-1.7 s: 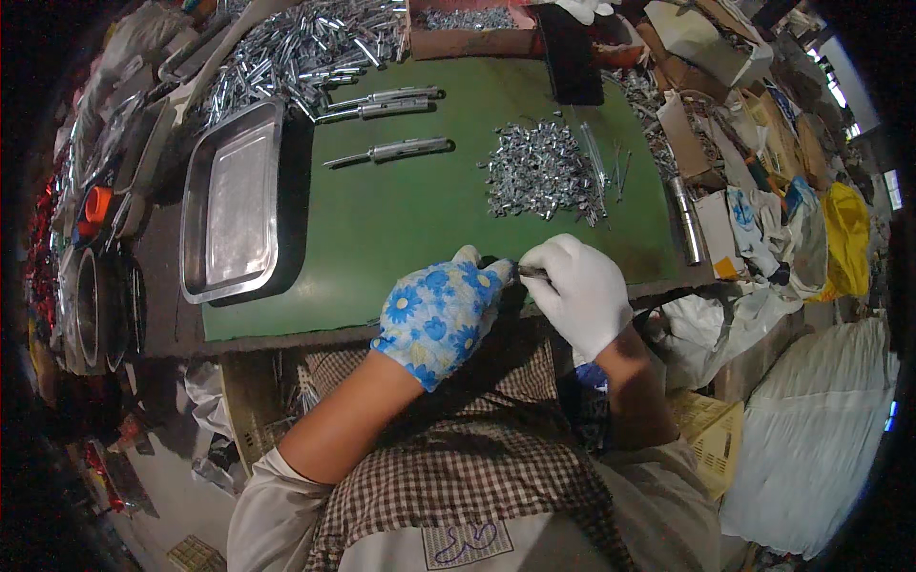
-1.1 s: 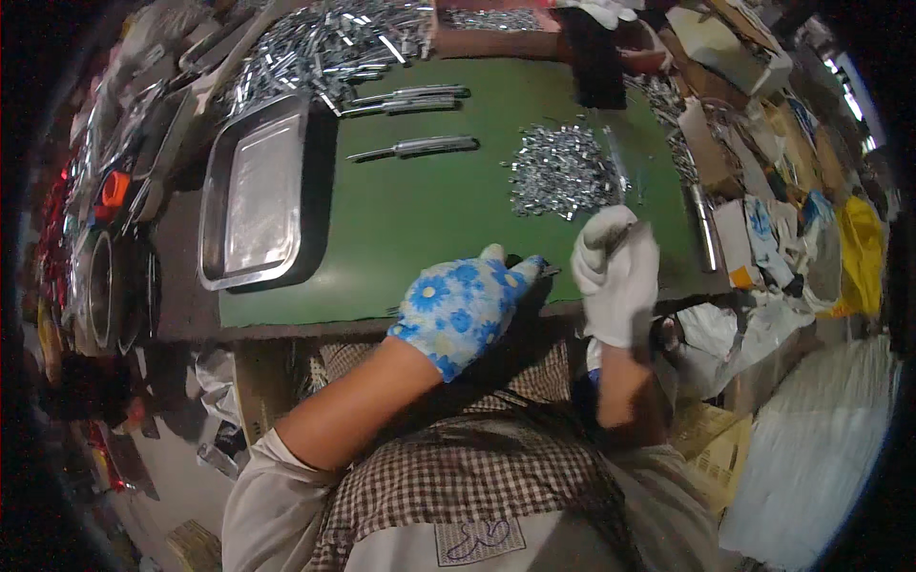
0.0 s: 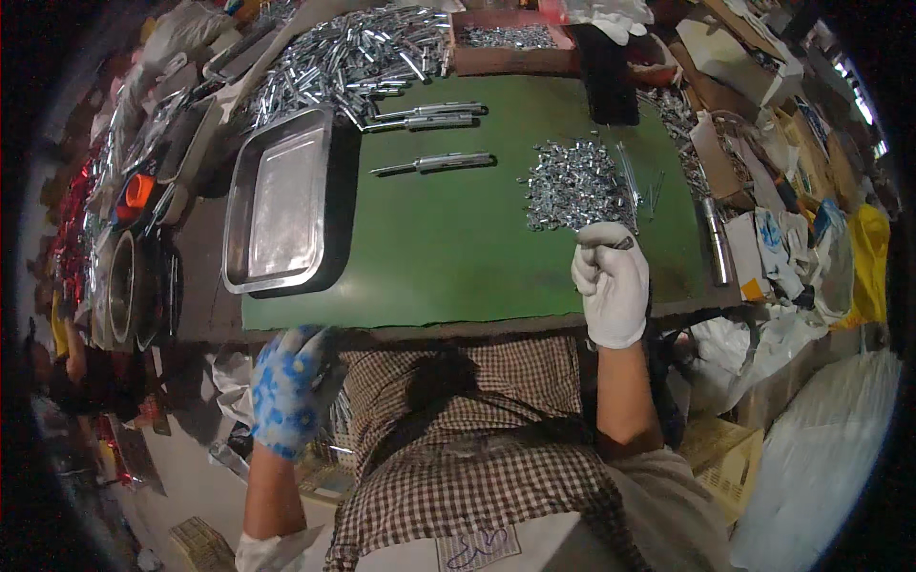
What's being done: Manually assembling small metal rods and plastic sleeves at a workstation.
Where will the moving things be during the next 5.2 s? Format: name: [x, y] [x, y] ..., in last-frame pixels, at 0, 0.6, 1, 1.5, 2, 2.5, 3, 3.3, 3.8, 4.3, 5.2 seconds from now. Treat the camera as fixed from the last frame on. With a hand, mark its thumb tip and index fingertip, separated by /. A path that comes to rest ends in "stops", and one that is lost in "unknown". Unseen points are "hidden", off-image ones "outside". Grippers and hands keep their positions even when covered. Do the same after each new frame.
silver metal rod assembly: [435, 163] [481, 216] [514, 286] [533, 287] [546, 280] [546, 280] [547, 279] [550, 278] [547, 283] [541, 285] [556, 279]
small dark metal tool: [618, 245] [591, 271] [565, 276] [606, 260] [602, 238] [589, 258] [593, 276] [604, 263] [577, 261] [564, 286] [621, 246]
left hand: [345, 363]/[339, 331] [459, 230]/[467, 210] [492, 307]/[518, 265] [501, 310]/[527, 272] [517, 298]/[530, 274] [514, 305]/[530, 273] [516, 306]/[532, 272] [514, 302]/[529, 272] [514, 302]/[528, 278] [512, 308]/[529, 278] [515, 296]/[531, 275]
right hand: [603, 244]/[584, 229] [574, 273]/[555, 262] [551, 277]/[535, 277] [580, 258]/[580, 257] [590, 239]/[597, 228] [580, 256]/[582, 242] [576, 270]/[579, 260] [592, 261]/[591, 247] [587, 268]/[584, 255] [559, 290]/[559, 279] [613, 226]/[592, 258]

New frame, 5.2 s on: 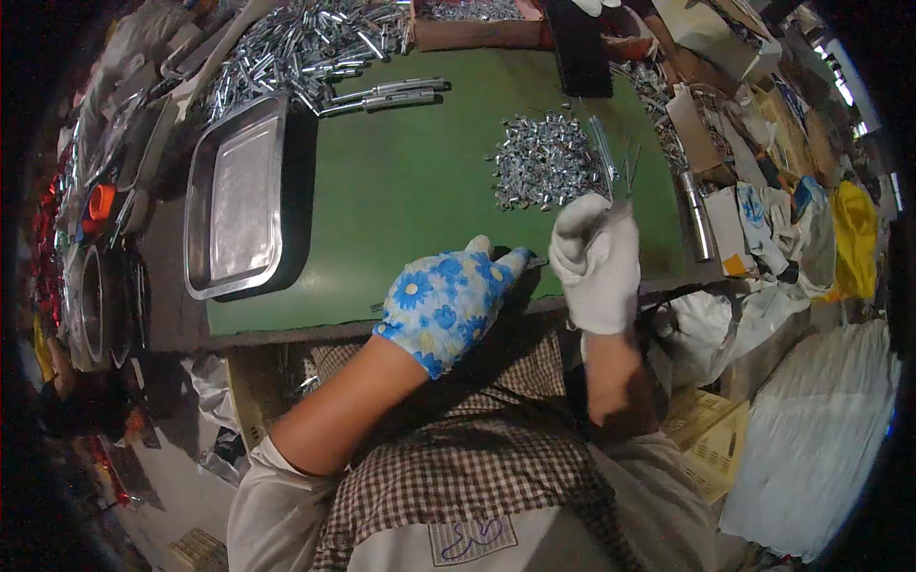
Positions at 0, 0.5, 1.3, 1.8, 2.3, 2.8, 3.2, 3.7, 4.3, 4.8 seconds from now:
silver metal rod assembly: [532, 265] [392, 295] hidden hidden hidden hidden hidden hidden hidden hidden
silver metal rod assembly: [384, 102] [384, 102] [384, 102] [434, 164] [483, 278] [501, 275] [515, 271] [517, 269] stops
small dark metal tool: [601, 229] [598, 229] [590, 214] [583, 226] [537, 260] [559, 265] [572, 209] [555, 219] [560, 268] [571, 225]
left hand: [489, 283]/[504, 260] [507, 274]/[502, 265] [347, 236]/[354, 194] [407, 181]/[410, 163] [461, 304]/[488, 250] [476, 304]/[501, 255] [477, 302]/[494, 264] stops
right hand: [593, 207]/[571, 242] [605, 208]/[575, 264] [579, 211]/[548, 195] [565, 220]/[531, 210] [520, 262]/[510, 271] [530, 272]/[531, 260] [559, 205]/[557, 193] [539, 220]/[538, 207] [541, 262]/[541, 250] [555, 224]/[558, 217]

